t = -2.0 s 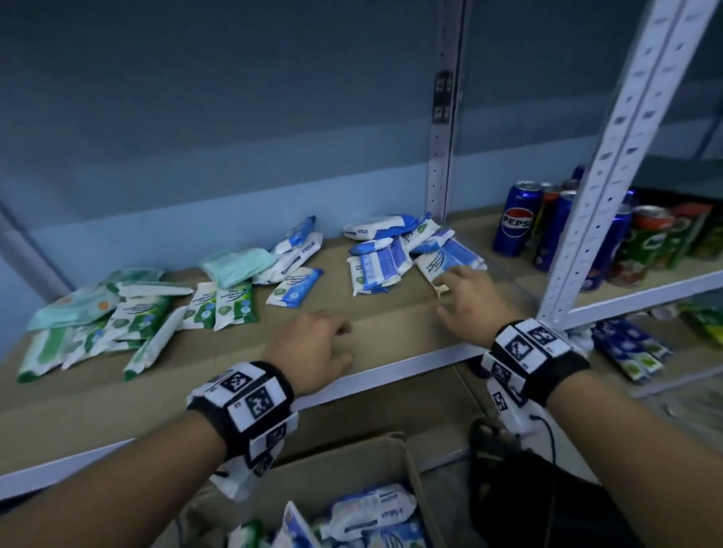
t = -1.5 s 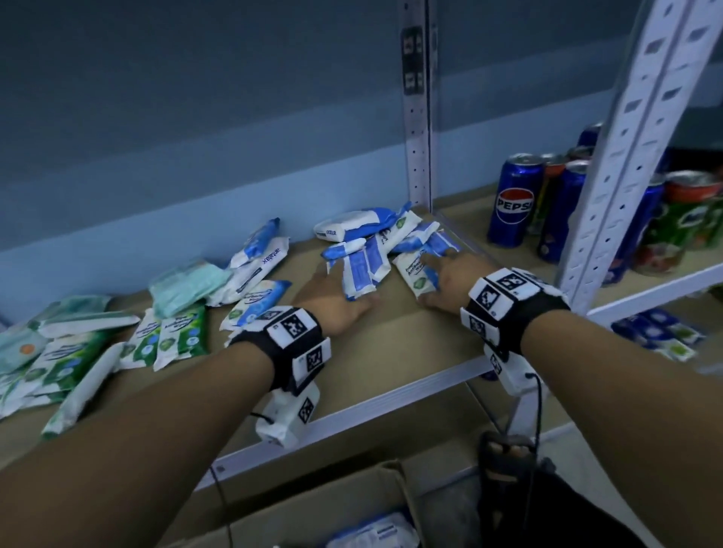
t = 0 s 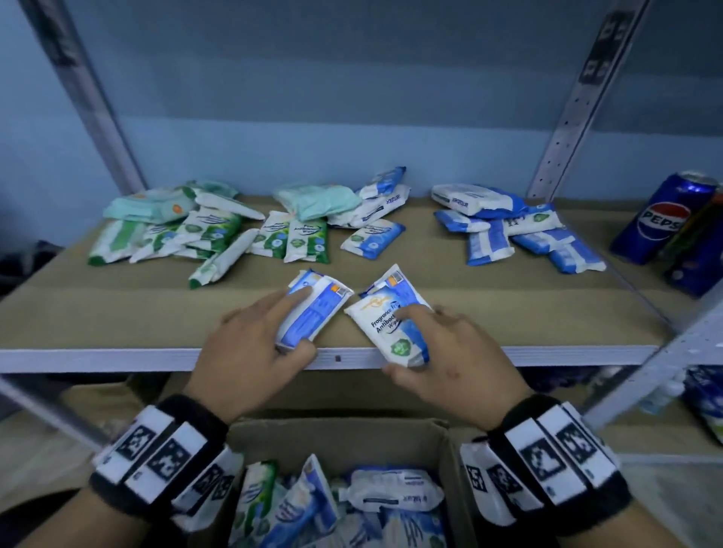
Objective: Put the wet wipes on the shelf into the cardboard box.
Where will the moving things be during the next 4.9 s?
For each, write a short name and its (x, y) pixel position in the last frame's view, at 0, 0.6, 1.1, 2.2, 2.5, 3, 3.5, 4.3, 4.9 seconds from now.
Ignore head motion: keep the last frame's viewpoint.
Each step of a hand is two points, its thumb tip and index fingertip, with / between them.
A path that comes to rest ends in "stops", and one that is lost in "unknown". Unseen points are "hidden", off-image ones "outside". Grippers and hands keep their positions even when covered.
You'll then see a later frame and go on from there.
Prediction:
blue and white wet wipe packs: (313, 307) (293, 292) (289, 293) (291, 293) (295, 295) (292, 294) (287, 293) (276, 334) outside
blue and white wet wipe packs: (391, 319) (370, 304) (395, 296) (385, 300) (403, 301) (391, 291) (382, 299) (370, 325) (377, 523)
left hand: (313, 341)/(311, 295) (314, 315)/(280, 283) (297, 301)/(279, 283) (306, 300)/(287, 278) (312, 322)/(291, 282) (300, 326)/(284, 283) (296, 324)/(279, 279) (288, 364)/(275, 326) outside/(293, 521)
right hand: (384, 364)/(395, 313) (373, 337)/(384, 296) (399, 326)/(411, 285) (400, 296)/(411, 275) (441, 299)/(456, 293) (424, 290)/(418, 259) (393, 313)/(399, 297) (387, 364)/(387, 346) outside/(403, 541)

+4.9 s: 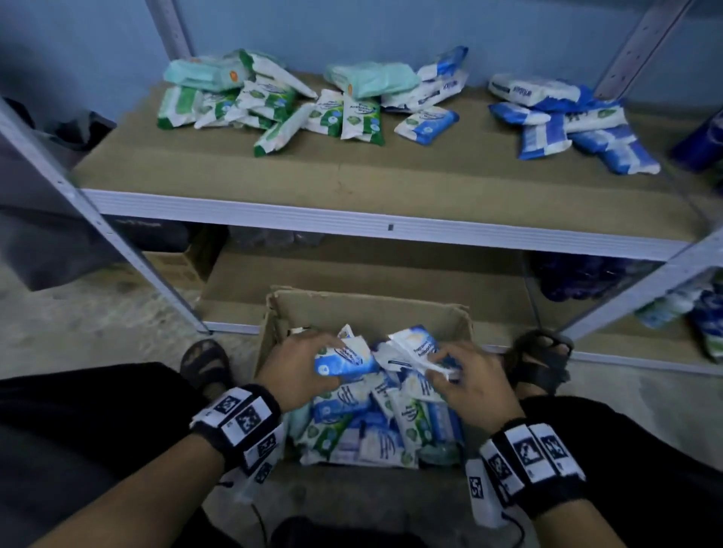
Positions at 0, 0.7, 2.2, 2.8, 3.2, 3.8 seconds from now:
blue and white wet wipe packs: (345, 359) (303, 401) (285, 428) hidden hidden hidden
blue and white wet wipe packs: (416, 350) (386, 429) (382, 382) (378, 370) stops
green and white wet wipe packs: (267, 99) (267, 99) (267, 99) (267, 99) (267, 99) (257, 117)
left hand: (342, 383)/(343, 351) (304, 412)/(296, 388) (312, 363)/(304, 341) (286, 199)/(289, 183) (295, 139)/(286, 85) (254, 150)/(281, 116)
right hand: (428, 378)/(431, 370) (393, 424)/(396, 416) (375, 369)/(375, 344) (384, 203)/(379, 184) (366, 154)/(370, 114) (349, 154)/(355, 124)

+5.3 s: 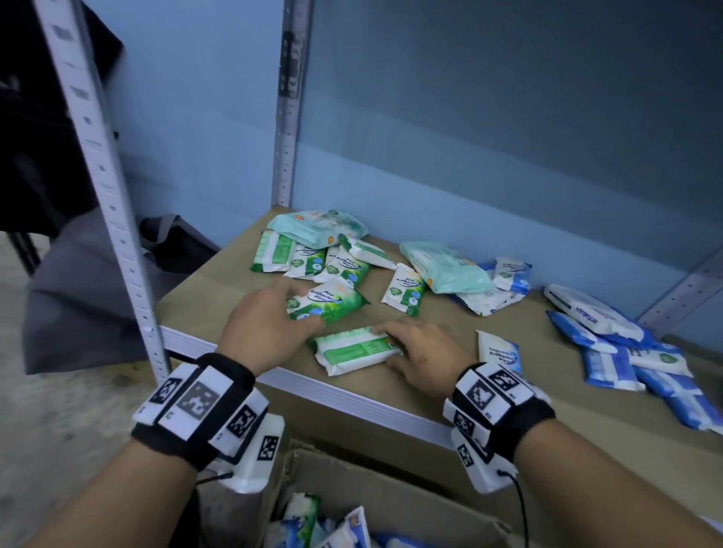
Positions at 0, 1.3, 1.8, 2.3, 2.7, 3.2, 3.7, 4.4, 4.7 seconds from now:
green and white wet wipe packs: (325, 303) (379, 354) (380, 355) (379, 359) (392, 440) outside outside outside outside
green and white wet wipe pack: (357, 350) (461, 358) (501, 359) (497, 370) (518, 474) outside outside outside outside
small blue and white wipe pack: (499, 353) hidden (492, 364) hidden hidden hidden hidden outside outside
left hand: (322, 320)/(306, 295) (376, 393)/(354, 344) (371, 389)/(351, 333) (371, 397)/(355, 339) (375, 488)/(360, 436) outside outside outside outside
right hand: (385, 356)/(370, 326) (460, 375)/(460, 355) (484, 367)/(506, 350) (486, 395)/(494, 370) (506, 513)/(514, 473) outside outside outside outside

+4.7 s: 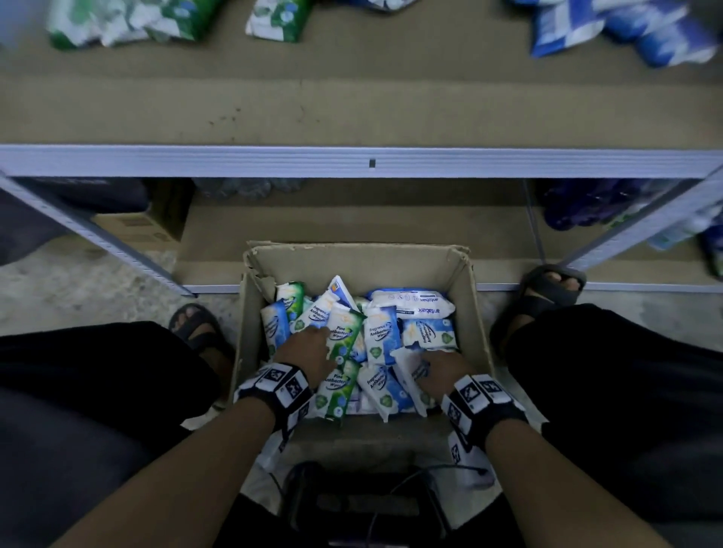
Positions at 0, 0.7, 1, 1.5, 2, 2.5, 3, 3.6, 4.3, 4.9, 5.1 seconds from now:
green and white wet wipe pack: (413, 374) (457, 384) stops
blue and white wet wipe packs: (566, 27) (566, 27) (566, 27) (566, 27) (568, 19) (549, 48) (543, 71) (546, 66) (543, 82) (557, 77) (570, 68)
blue and white wet wipe packs: outside outside outside outside outside (635, 15) (607, 40) (589, 35) (609, 47) (615, 41) (615, 40)
small blue wet wipe pack: (678, 43) (678, 43) (678, 43) (679, 41) (679, 38) (680, 36) (665, 56) hidden hidden hidden hidden
left hand: (340, 357)/(328, 329) (434, 244)/(439, 208) (527, 136)/(538, 104) (585, 26)/(561, 10) (558, 29)/(563, 15) (528, 58)/(545, 61) (530, 102)/(528, 88) (546, 114)/(507, 109) (587, 28)/(506, 58) (571, 62)/(539, 32) (581, 97)/(545, 46)
right hand: (416, 372)/(418, 355) (520, 195)/(524, 148) (637, 114)/(634, 71) (657, 39)/outside (642, 43)/(633, 15) (649, 79)/(623, 51) (643, 98)/(615, 74) (601, 39)/(615, 21) (603, 81)/(630, 46) (611, 80)/(630, 56) (609, 78)/(628, 56)

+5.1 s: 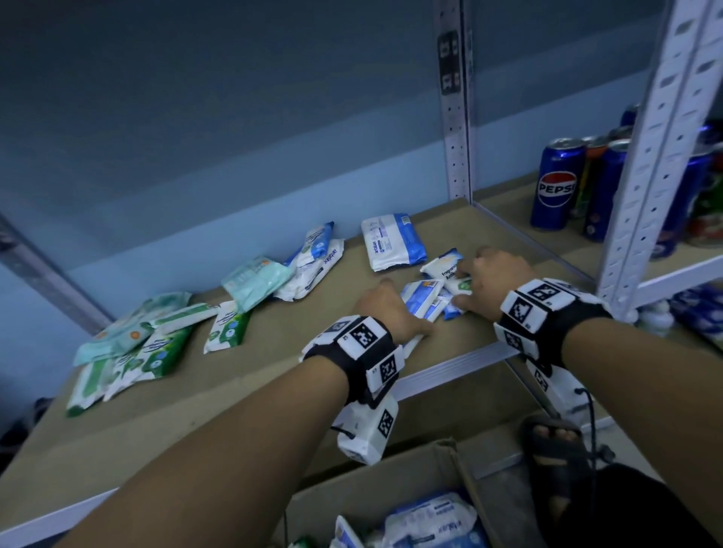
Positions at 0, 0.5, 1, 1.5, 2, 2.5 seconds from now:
blue and white wet wipe packs: (423, 303) (341, 333) (286, 359) (258, 433) outside outside
blue and white wet wipe packs: (447, 271) (422, 280) (381, 326) (356, 393) outside outside
left hand: (435, 324)/(398, 297) (350, 364)/(324, 326) (293, 394)/(262, 355) (272, 469)/(238, 429) outside outside
right hand: (453, 299)/(461, 276) (434, 309)/(434, 276) (399, 357)/(400, 319) (382, 428)/(367, 386) outside/(365, 545) outside

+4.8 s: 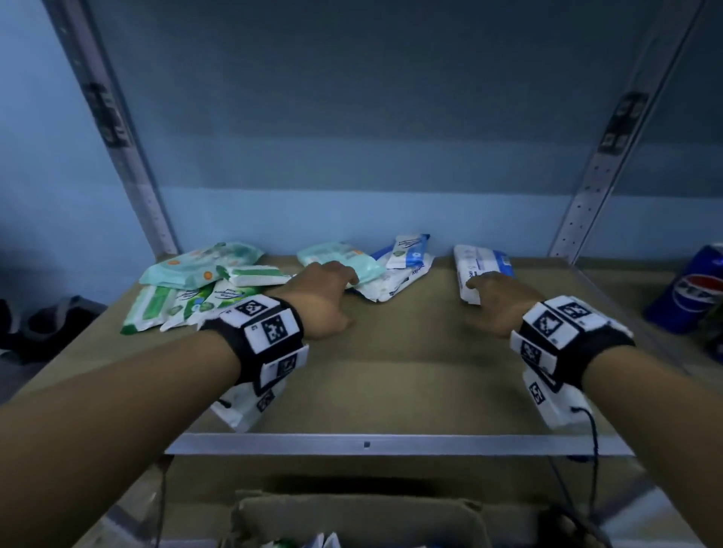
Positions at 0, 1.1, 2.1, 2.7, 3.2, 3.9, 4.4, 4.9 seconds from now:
large mint green wipe pack: (342, 261) (329, 292) (328, 359) (323, 423) outside outside outside outside
large white and blue wipe pack: (482, 270) (480, 323) (469, 397) (456, 511) outside outside outside outside
left hand: (352, 316)/(355, 280) (323, 292)/(329, 279) (347, 417)/(285, 369) (299, 513)/(269, 454) outside outside outside outside
right hand: (465, 314)/(469, 290) (472, 360)/(462, 328) (453, 422)/(490, 383) outside/(489, 470) outside outside outside outside/(331, 516)

